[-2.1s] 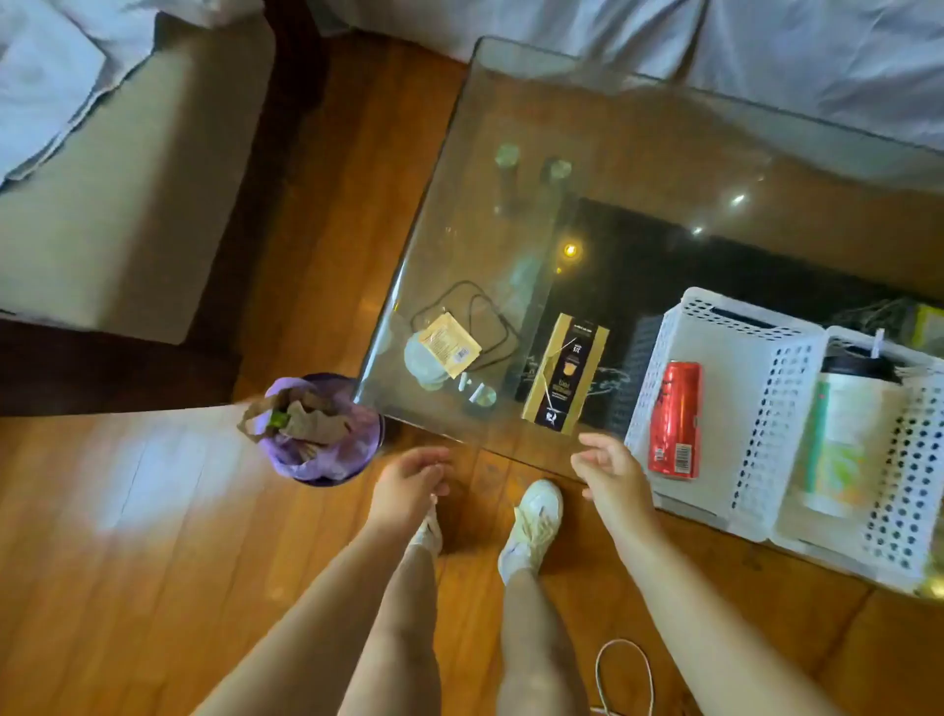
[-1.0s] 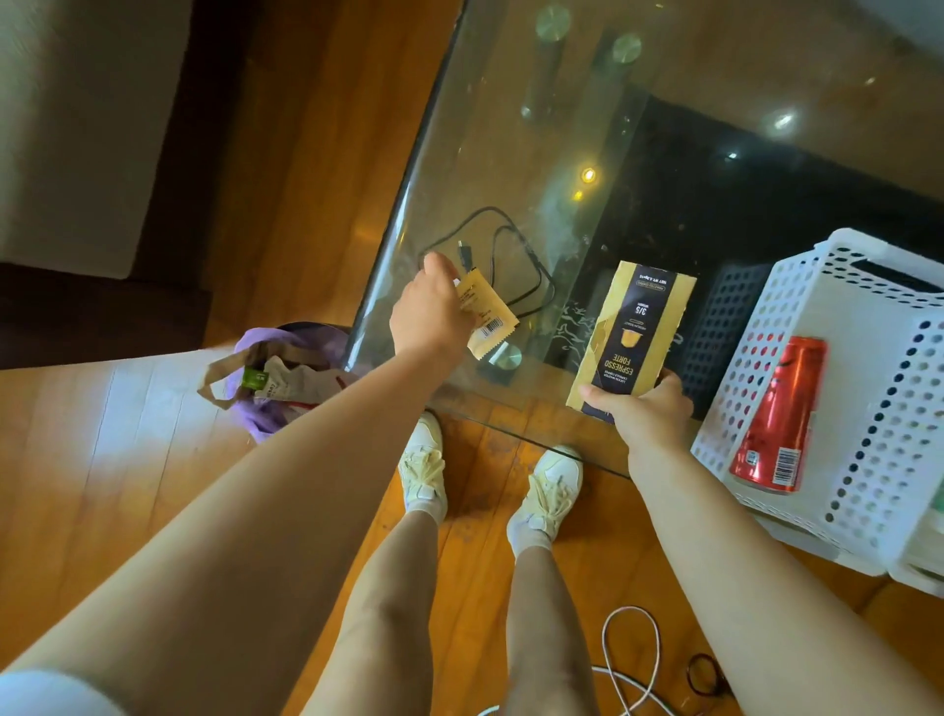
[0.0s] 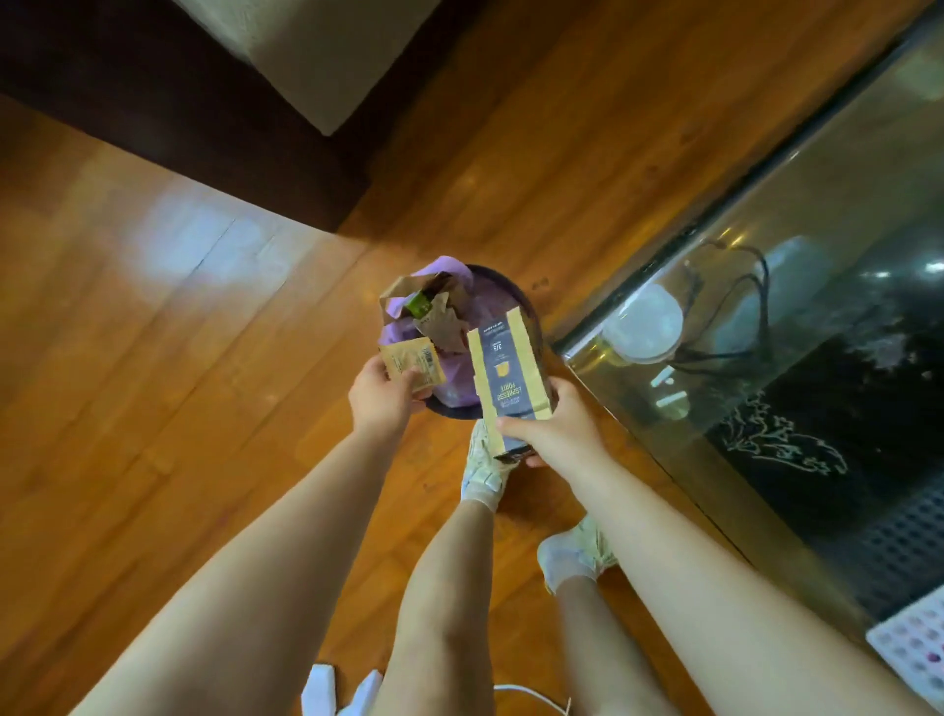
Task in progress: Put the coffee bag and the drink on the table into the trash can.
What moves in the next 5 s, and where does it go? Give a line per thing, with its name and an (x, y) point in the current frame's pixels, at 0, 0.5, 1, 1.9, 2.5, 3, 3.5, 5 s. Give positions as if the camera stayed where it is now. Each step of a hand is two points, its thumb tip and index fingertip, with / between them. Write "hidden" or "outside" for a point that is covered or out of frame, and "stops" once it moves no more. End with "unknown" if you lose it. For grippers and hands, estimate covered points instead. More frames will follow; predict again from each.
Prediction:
black and gold espresso package: (509, 381) (490, 378) stops
red soda can: outside outside outside outside outside outside (412, 467) (387, 424)
paper cup with black lid and straw: outside outside outside outside outside outside (678, 410) (440, 380)
left hand: (407, 371)/(402, 360) (426, 372)/(415, 355) (799, 477)/(836, 478) outside outside outside (422, 499)/(342, 400) (353, 585)/(356, 549)
right hand: (493, 421)/(526, 380) (545, 431)/(552, 395) outside outside outside outside (629, 486)/(888, 304) (566, 564)/(561, 533)

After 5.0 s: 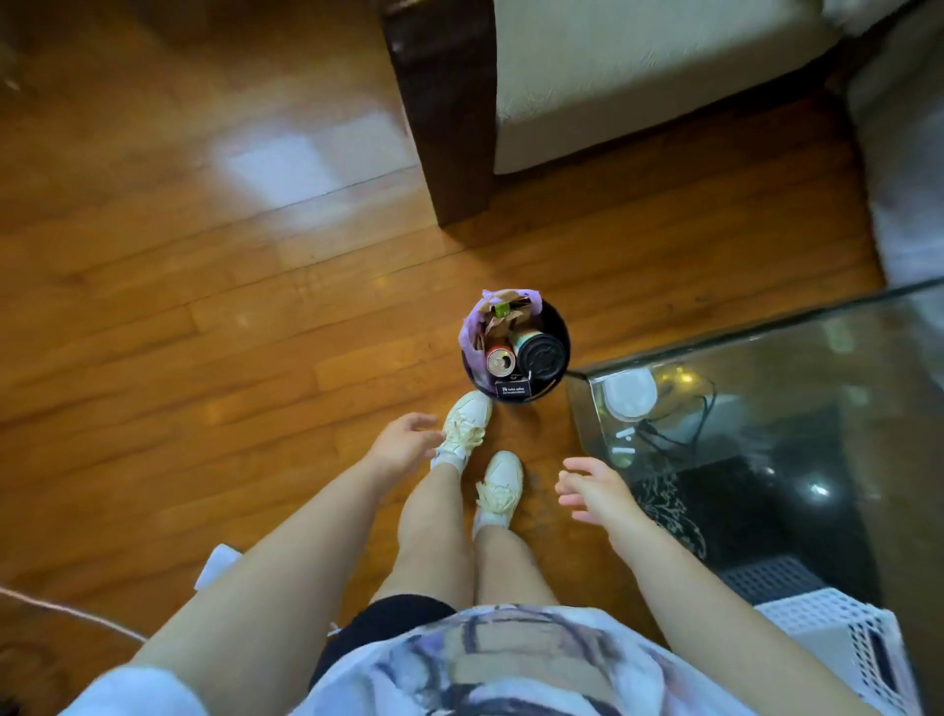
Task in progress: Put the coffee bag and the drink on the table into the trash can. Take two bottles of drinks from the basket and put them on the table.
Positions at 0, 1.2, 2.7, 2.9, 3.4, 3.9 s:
left hand: (442, 434)/(438, 421) outside outside outside outside outside
right hand: (563, 475)/(560, 464) (60, 424)/(56, 427) outside outside outside outside

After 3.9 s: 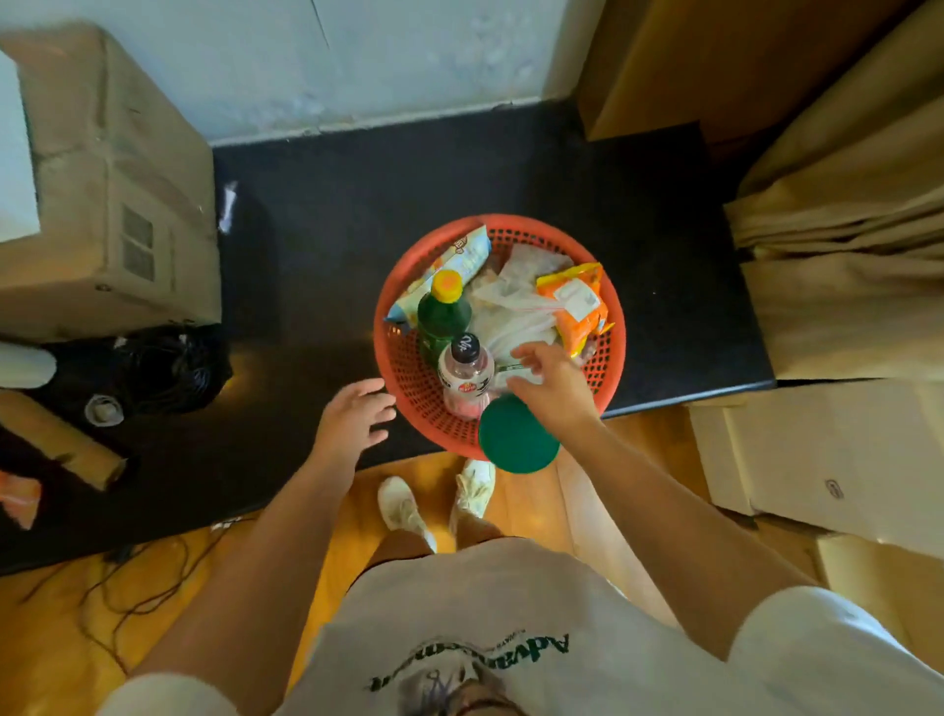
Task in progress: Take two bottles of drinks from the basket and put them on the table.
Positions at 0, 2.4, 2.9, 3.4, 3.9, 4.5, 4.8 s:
green soda bottle with yellow cap: (444, 317) outside outside hidden hidden hidden hidden
left hand: (384, 400)/(378, 383) outside unknown

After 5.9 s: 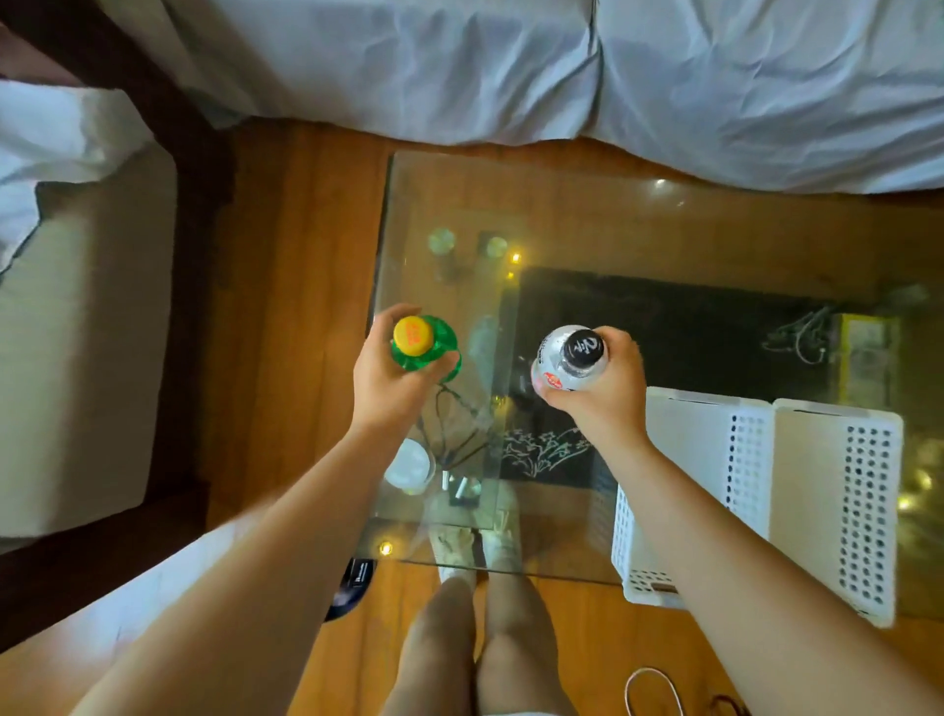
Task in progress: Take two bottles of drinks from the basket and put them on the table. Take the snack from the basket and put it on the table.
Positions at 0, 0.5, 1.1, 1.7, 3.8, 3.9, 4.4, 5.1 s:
left hand: (457, 358)/(425, 313) (451, 375)/(425, 331) (350, 541)/(354, 526) outside outside outside outside outside
right hand: (531, 386)/(579, 340) (545, 404)/(583, 350) (591, 507)/(585, 489) outside/(282, 714) outside outside outside outside

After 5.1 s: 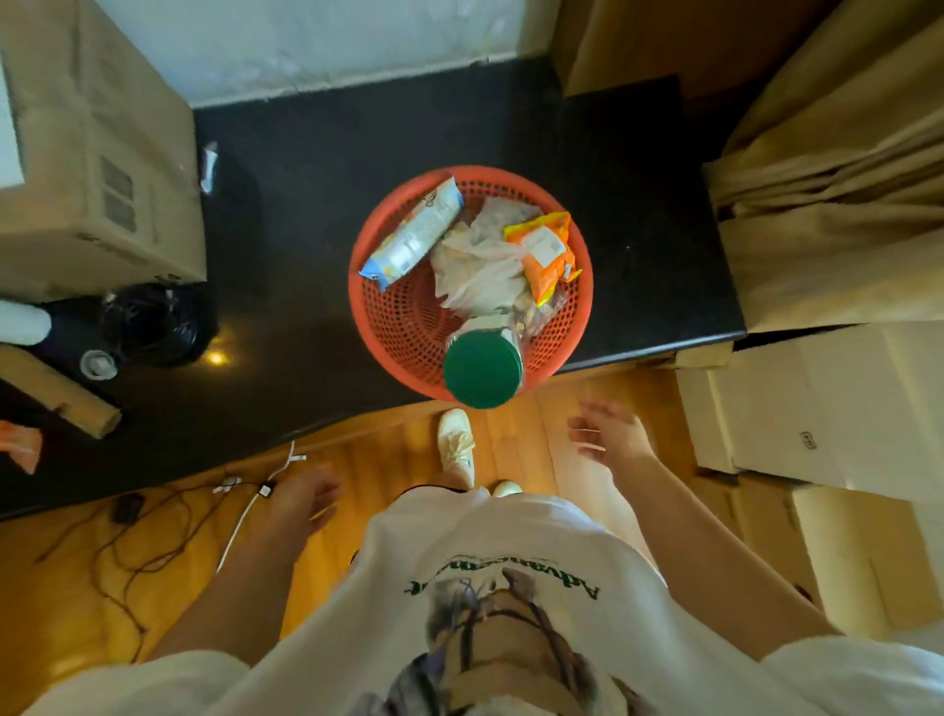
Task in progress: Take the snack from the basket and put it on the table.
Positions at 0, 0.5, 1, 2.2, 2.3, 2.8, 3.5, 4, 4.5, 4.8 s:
long pale blue snack packet: (413, 233) (423, 230) (424, 246) (527, 274) (539, 304) (589, 667) outside outside outside outside
orange snack packet: (543, 255) (543, 256) (538, 266) (673, 370) (675, 435) outside outside outside outside outside
left hand: (329, 468)/(336, 471) (408, 253)/(397, 216) (420, 262)/(391, 234) (519, 315)/(569, 233) (512, 345)/(586, 279) outside outside outside outside outside
right hand: (581, 412)/(576, 406) (550, 250)/(572, 232) (526, 251)/(567, 236) (665, 348)/(685, 339) (677, 422)/(693, 412) outside outside outside outside outside

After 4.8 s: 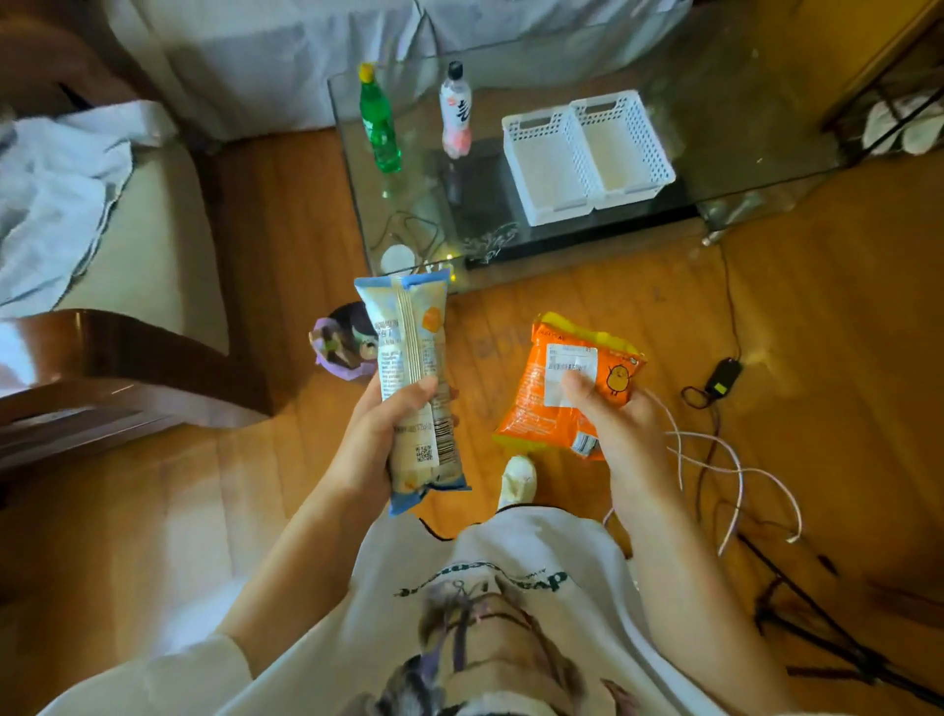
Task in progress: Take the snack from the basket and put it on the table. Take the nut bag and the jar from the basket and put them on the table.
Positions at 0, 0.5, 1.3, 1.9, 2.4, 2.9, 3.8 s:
long pale blue snack packet: (413, 388) (437, 231) (415, 155) (406, 205) (404, 206) (404, 206) hidden
orange snack packet: (571, 387) (565, 214) (479, 142) (449, 197) (447, 199) (447, 199) hidden
left hand: (433, 387)/(438, 361) (451, 227)/(448, 218) (424, 149)/(416, 158) (412, 201)/(402, 215) (405, 220)/(387, 231) (418, 301)/(419, 308) (513, 637)/(516, 619)
right hand: (565, 376)/(564, 367) (561, 202)/(562, 202) (469, 124)/(480, 138) (444, 196)/(452, 196) (476, 195)/(482, 198) (460, 198)/(457, 207) (354, 461)/(358, 464)

